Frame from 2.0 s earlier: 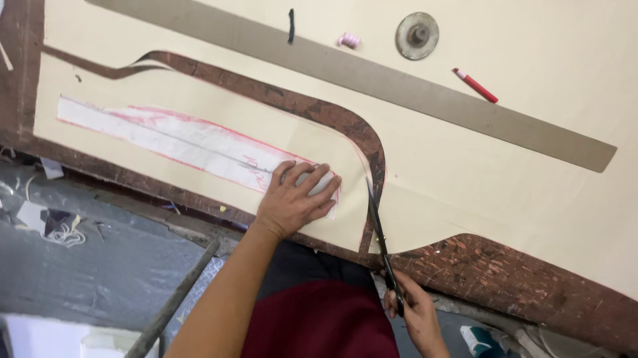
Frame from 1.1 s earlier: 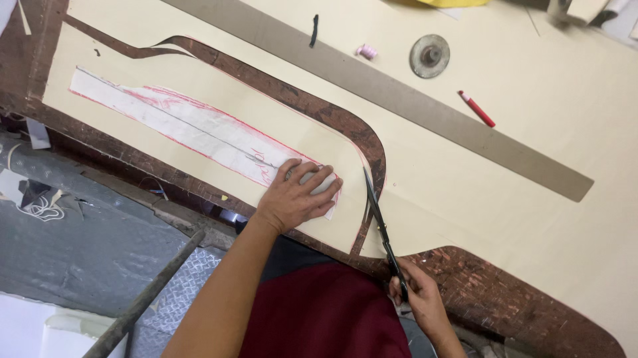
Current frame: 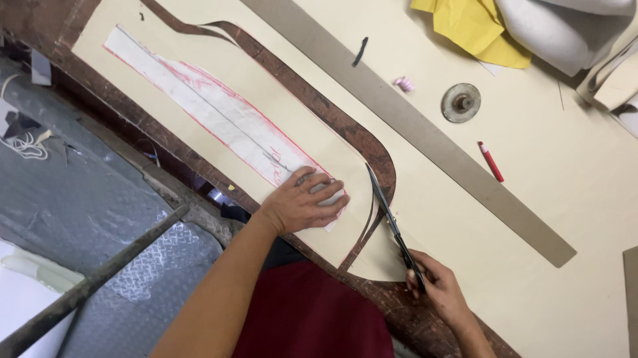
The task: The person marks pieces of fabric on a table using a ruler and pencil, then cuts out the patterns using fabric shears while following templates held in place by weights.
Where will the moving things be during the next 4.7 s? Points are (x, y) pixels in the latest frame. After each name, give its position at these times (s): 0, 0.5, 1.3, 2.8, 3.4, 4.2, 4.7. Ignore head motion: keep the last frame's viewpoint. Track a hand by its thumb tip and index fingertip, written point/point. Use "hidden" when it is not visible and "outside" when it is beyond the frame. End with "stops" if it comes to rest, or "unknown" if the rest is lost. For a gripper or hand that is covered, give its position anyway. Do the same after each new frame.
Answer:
black fabric shears with brass pivot: (393, 226) (406, 206) (468, 178) (430, 156) stops
white template with red edges: (221, 116) (221, 116) (221, 116) (221, 116) (269, 23) outside outside
red pencil: (490, 162) (490, 162) (490, 162) hidden (536, 168) (216, 133) (211, 105)
left hand: (335, 216)/(345, 198) (341, 212)/(351, 194) (341, 202)/(351, 185) (233, 108)/(221, 76) outside (233, 129)/(281, 122) (218, 123)/(276, 120)
right hand: (406, 271)/(403, 254) (426, 243)/(419, 228) (471, 222)/(466, 208) (475, 150)/(476, 149) (476, 165)/(479, 163) (238, 142)/(254, 140) (232, 130)/(245, 126)

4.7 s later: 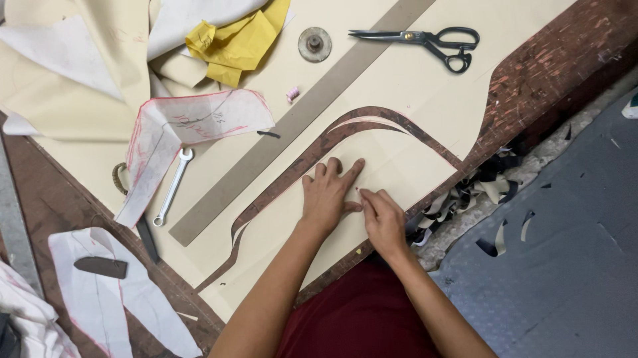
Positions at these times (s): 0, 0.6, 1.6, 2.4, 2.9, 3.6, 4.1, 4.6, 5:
white template with red edges: (184, 124) (184, 124) (184, 124) (184, 124) (184, 124) (167, 113) (285, 148) (174, 334) (103, 304)
red pencil: (367, 197) (386, 197) (387, 24) outside outside (334, 54) (281, 116) hidden hidden
cut cream fabric panel: (309, 214) (309, 214) (339, 192) outside stops
left hand: (359, 211)/(362, 160) (354, 215)/(352, 163) (342, 182)/(301, 199) unknown
right hand: (368, 199)/(364, 188) (386, 199)/(384, 190) (394, 49)/(366, 45) outside outside (347, 128)/(340, 123) (301, 136)/(271, 122) (113, 276)/(95, 257) (94, 280)/(96, 245)

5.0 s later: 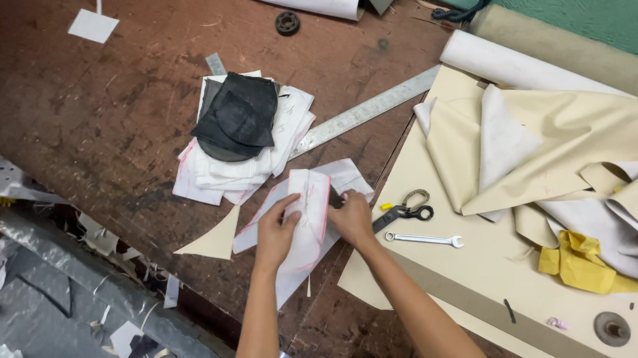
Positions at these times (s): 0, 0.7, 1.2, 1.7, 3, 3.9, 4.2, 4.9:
white template with red edges: (306, 219) (332, 212) (340, 231) stops
dark flat tapered weight: (335, 198) (350, 197) (358, 219) stops
old dark scissors with wrapped handle: (398, 213) (398, 213) (422, 227) (474, 238) (519, 264) stops
silver wrench: (424, 240) (424, 240) (446, 256) (468, 254) (500, 273) stops
left hand: (299, 216)/(297, 198) (306, 238)/(304, 224) (434, 263)/(430, 227) (466, 272)/(475, 250) outside outside outside outside
right hand: (322, 205)/(346, 197) (348, 227)/(363, 213) outside outside outside outside outside outside

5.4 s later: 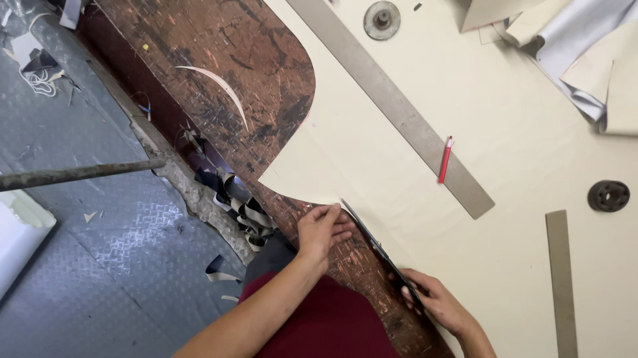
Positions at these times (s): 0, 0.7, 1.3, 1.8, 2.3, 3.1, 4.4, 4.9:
black fabric shears with brass pivot: (382, 253) (362, 215) (346, 169) (533, 192) (515, 190) (511, 206) stops
red pencil: (446, 160) (446, 160) (446, 160) (446, 160) (446, 160) (535, 12) (432, 109) (432, 109)
long wide metal ruler: (364, 72) (364, 72) (364, 72) (364, 72) (364, 72) outside outside outside
round metal weight with knob: (382, 21) (382, 21) (382, 21) (382, 21) (382, 21) outside outside outside
yellow paddle-shaped template: outside outside outside outside outside outside outside (380, 104)
cream fabric corner scrap: (294, 182) (298, 166) (305, 175) (145, 121) hidden hidden hidden hidden
left hand: (337, 206)/(342, 209) (339, 204)/(343, 209) (298, 219)/(300, 218) (201, 129)/(181, 102) (210, 141)/(195, 111) outside outside (367, 76)/(382, 66)
right hand: (399, 285)/(390, 277) (380, 244)/(372, 241) (365, 193)/(355, 191) (503, 221)/(511, 219) (480, 208)/(504, 203) (464, 57)/(490, 48) (364, 160)/(381, 151) (406, 149)/(416, 139)

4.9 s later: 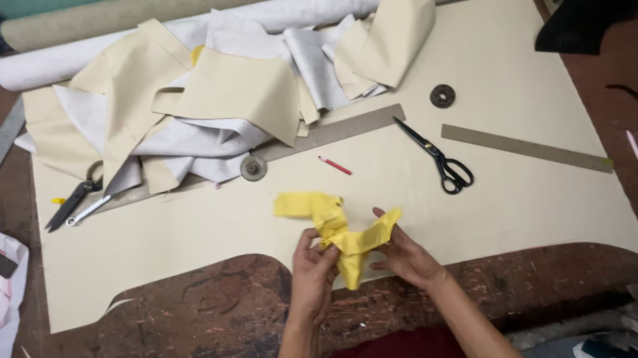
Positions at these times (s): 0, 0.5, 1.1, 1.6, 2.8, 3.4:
yellow paddle-shaped template: (341, 231) (451, 214) (522, 168) (549, 202) (518, 217) (506, 219)
left hand: (335, 247)/(330, 232) (398, 231)/(391, 223) (456, 237)/(436, 217) (402, 239)/(411, 223) (429, 240)/(380, 240) (417, 241)/(371, 242)
right hand: (388, 234)/(376, 216) (507, 201)/(494, 193) outside/(623, 156) outside (589, 205)/(577, 178) (589, 197)/(579, 171)

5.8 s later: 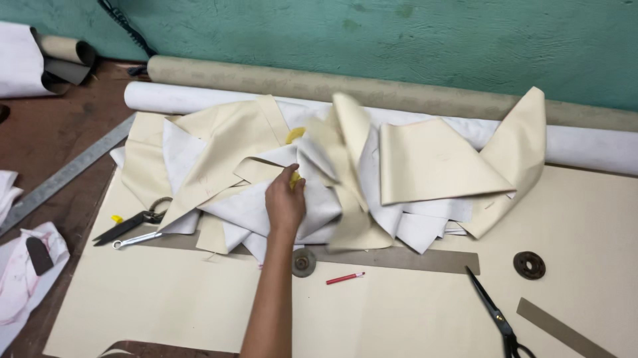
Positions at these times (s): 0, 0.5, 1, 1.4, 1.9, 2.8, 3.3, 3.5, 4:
yellow template with narrow tail: (296, 179) (336, 284) outside outside outside (430, 180) stops
yellow template strip: (295, 134) (295, 134) (295, 134) (295, 134) (295, 134) (297, 131) (300, 105) (301, 103) (357, 175)
left hand: (304, 182)/(291, 163) (326, 295)/(318, 274) outside/(361, 335) outside outside (302, 140)/(291, 131) (295, 94)/(290, 95) (297, 89)/(291, 92) (373, 233)/(370, 225)

